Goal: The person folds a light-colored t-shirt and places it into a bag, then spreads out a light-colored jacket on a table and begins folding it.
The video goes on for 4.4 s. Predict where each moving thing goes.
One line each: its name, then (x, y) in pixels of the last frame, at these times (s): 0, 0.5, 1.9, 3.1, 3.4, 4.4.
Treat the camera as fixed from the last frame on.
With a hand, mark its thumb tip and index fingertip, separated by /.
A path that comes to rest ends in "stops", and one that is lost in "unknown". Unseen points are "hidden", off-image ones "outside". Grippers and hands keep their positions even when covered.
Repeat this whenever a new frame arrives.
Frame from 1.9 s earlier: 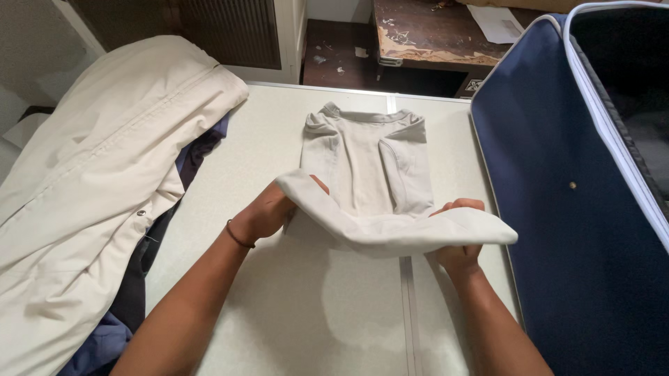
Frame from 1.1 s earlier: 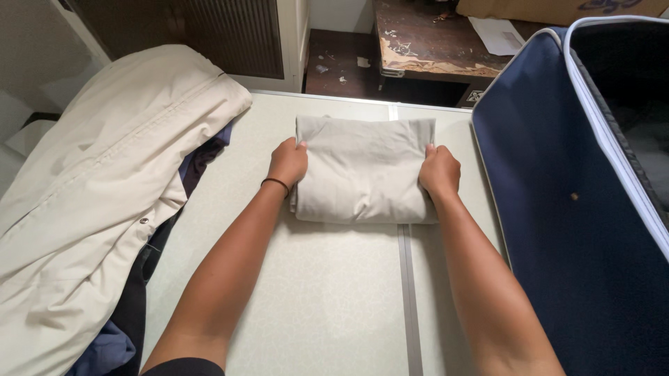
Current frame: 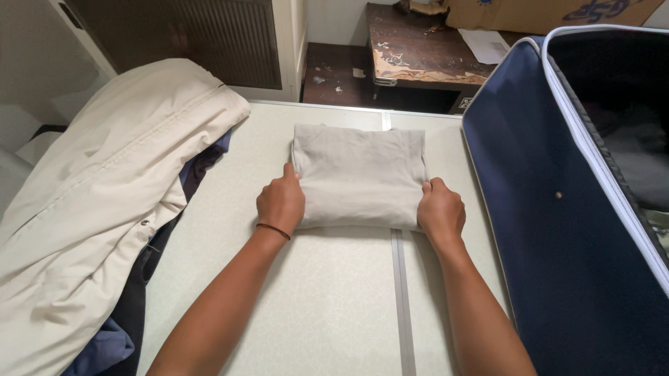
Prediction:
light gray t-shirt: (360, 178) (361, 179) (356, 226) (351, 234) stops
left hand: (297, 176)/(290, 176) (305, 178)/(297, 158) (337, 195)/(323, 206) (337, 203)/(331, 175) (335, 206)/(330, 176) (340, 208)/(338, 181)
right hand: (427, 182)/(428, 191) (422, 184)/(434, 173) (373, 209)/(387, 223) (371, 212)/(381, 186) (372, 215)/(381, 186) (360, 214)/(371, 183)

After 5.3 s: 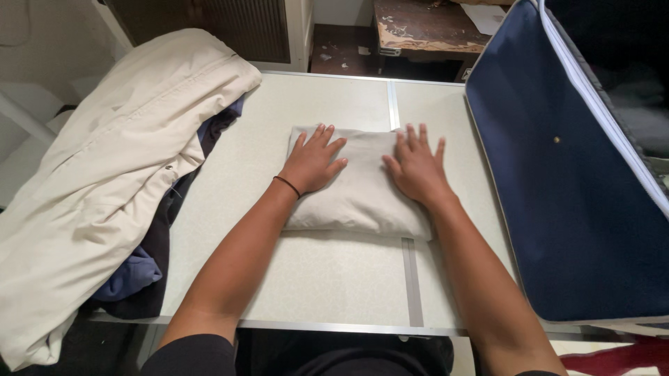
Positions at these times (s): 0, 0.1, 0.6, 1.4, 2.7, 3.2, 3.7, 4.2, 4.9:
left hand: (343, 162)/(343, 140) (344, 162)/(342, 140) (342, 164)/(335, 141) (352, 169)/(346, 143) (340, 159)/(329, 136) (342, 164)/(331, 137) (341, 164)/(330, 137) (342, 163)/(331, 137) (330, 184)/(321, 157)
right hand: (384, 158)/(398, 134) (367, 163)/(375, 137) (362, 170)/(374, 144) (369, 168)/(379, 142) (365, 173)/(377, 145) (376, 166)/(394, 138) (366, 172)/(380, 144) (382, 163)/(405, 137) (369, 176)/(379, 150)

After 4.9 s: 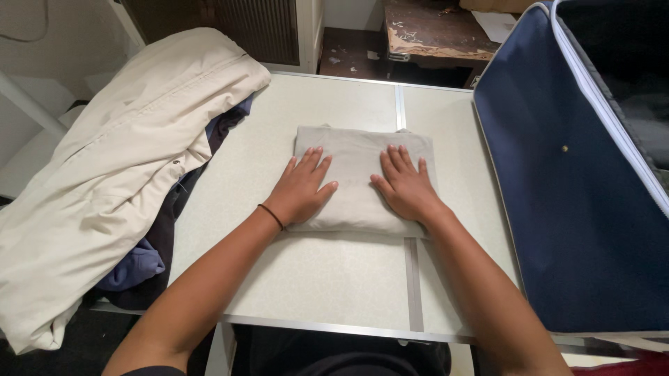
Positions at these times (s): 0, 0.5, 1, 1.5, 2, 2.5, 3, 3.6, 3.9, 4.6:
light gray t-shirt: (361, 182) (361, 182) (361, 182) (361, 182) (369, 179) (384, 173) (353, 120) (362, 183) stops
left hand: (334, 185)/(326, 157) (357, 230)/(348, 182) (334, 208)/(319, 169) (279, 134)/(281, 136) (273, 147)/(279, 146) (273, 149)/(280, 146) (305, 135)/(319, 132) (302, 143)/(298, 131) (307, 147)/(296, 134) (312, 128)/(306, 127)
right hand: (374, 178)/(385, 152) (375, 209)/(381, 180) (403, 196)/(415, 171) (333, 192)/(341, 178) (295, 204)/(329, 182) (335, 166)/(337, 149) (399, 123)/(378, 78) (402, 174)/(429, 169) (409, 171)/(437, 173) (431, 138)/(436, 136)

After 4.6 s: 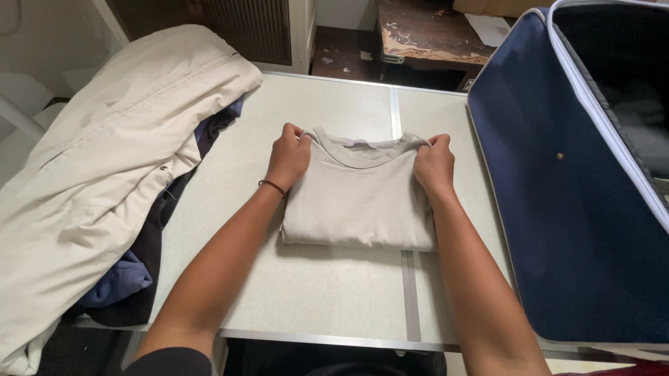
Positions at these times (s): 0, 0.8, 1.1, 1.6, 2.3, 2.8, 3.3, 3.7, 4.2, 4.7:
light gray t-shirt: (360, 193) (361, 186) (359, 195) (363, 183) (359, 175) (355, 178) (357, 176) (357, 176) (358, 174) (357, 171)
left hand: (307, 134)/(300, 133) (305, 132)/(299, 125) (308, 150)/(292, 132) (311, 152)/(304, 139) (292, 175)/(286, 171) (296, 172)/(281, 176) (298, 168)/(285, 170) (303, 172)/(281, 169) (307, 172)/(291, 185) (296, 164)/(282, 169)
right hand: (427, 145)/(431, 143) (422, 143)/(427, 137) (421, 153)/(440, 153) (421, 167)/(424, 163) (429, 182)/(430, 188) (416, 183)/(428, 203) (415, 179)/(422, 197) (417, 177)/(434, 188) (419, 175)/(426, 194) (424, 170)/(427, 192)

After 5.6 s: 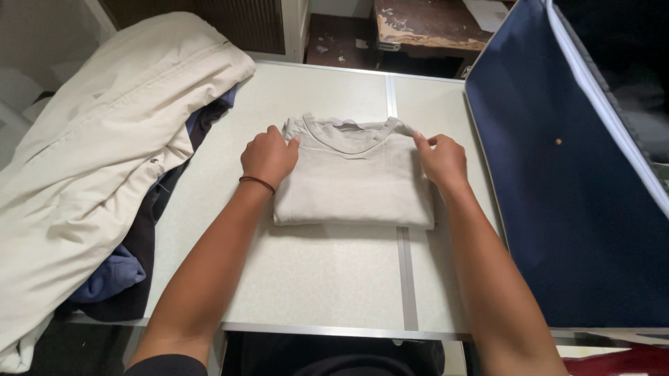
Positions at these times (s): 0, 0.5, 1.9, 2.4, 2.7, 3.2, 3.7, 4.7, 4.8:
left hand: (297, 139)/(276, 142) (292, 118)/(285, 123) (290, 120)/(284, 114) (292, 114)/(287, 119) (291, 113)/(288, 114) (289, 128)/(271, 116) (286, 134)/(278, 144) (330, 186)/(306, 150) (327, 185)/(301, 150)
right hand: (415, 137)/(428, 146) (412, 118)/(413, 125) (404, 121)/(404, 129) (402, 118)/(402, 133) (404, 118)/(401, 124) (402, 135)/(413, 146) (405, 140)/(414, 148) (369, 180)/(389, 149) (380, 176)/(402, 149)

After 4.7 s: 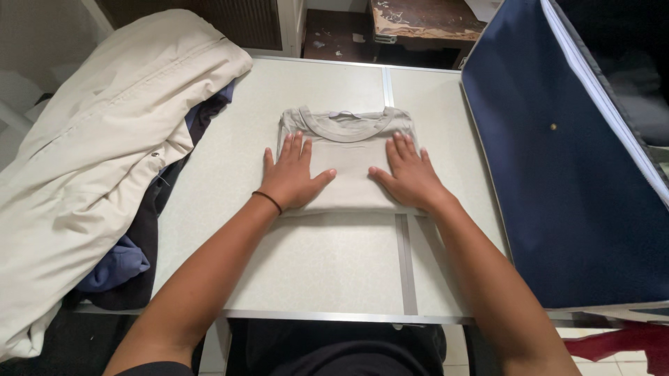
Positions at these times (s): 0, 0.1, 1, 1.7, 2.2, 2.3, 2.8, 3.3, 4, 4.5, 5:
light gray t-shirt: (348, 163) (348, 163) (348, 163) (348, 163) (351, 168) (350, 170) (347, 185) (350, 183) (349, 183) (350, 187) (347, 181)
left hand: (332, 175)/(307, 140) (329, 175)/(303, 141) (340, 208)/(326, 160) (297, 172)/(271, 162) (301, 171)/(279, 178) (300, 170)/(280, 176) (297, 200)/(274, 194) (285, 142)/(273, 143) (286, 145)/(266, 160) (298, 163)/(277, 164) (291, 148)/(271, 151)
right hand: (370, 170)/(390, 139) (382, 166)/(403, 139) (363, 199)/(382, 159) (390, 179)/(427, 174) (395, 174)/(424, 188) (396, 173)/(424, 184) (399, 176)/(425, 195) (397, 129)/(409, 134) (402, 142)/(423, 163) (396, 154)/(414, 172) (400, 151)/(415, 169)

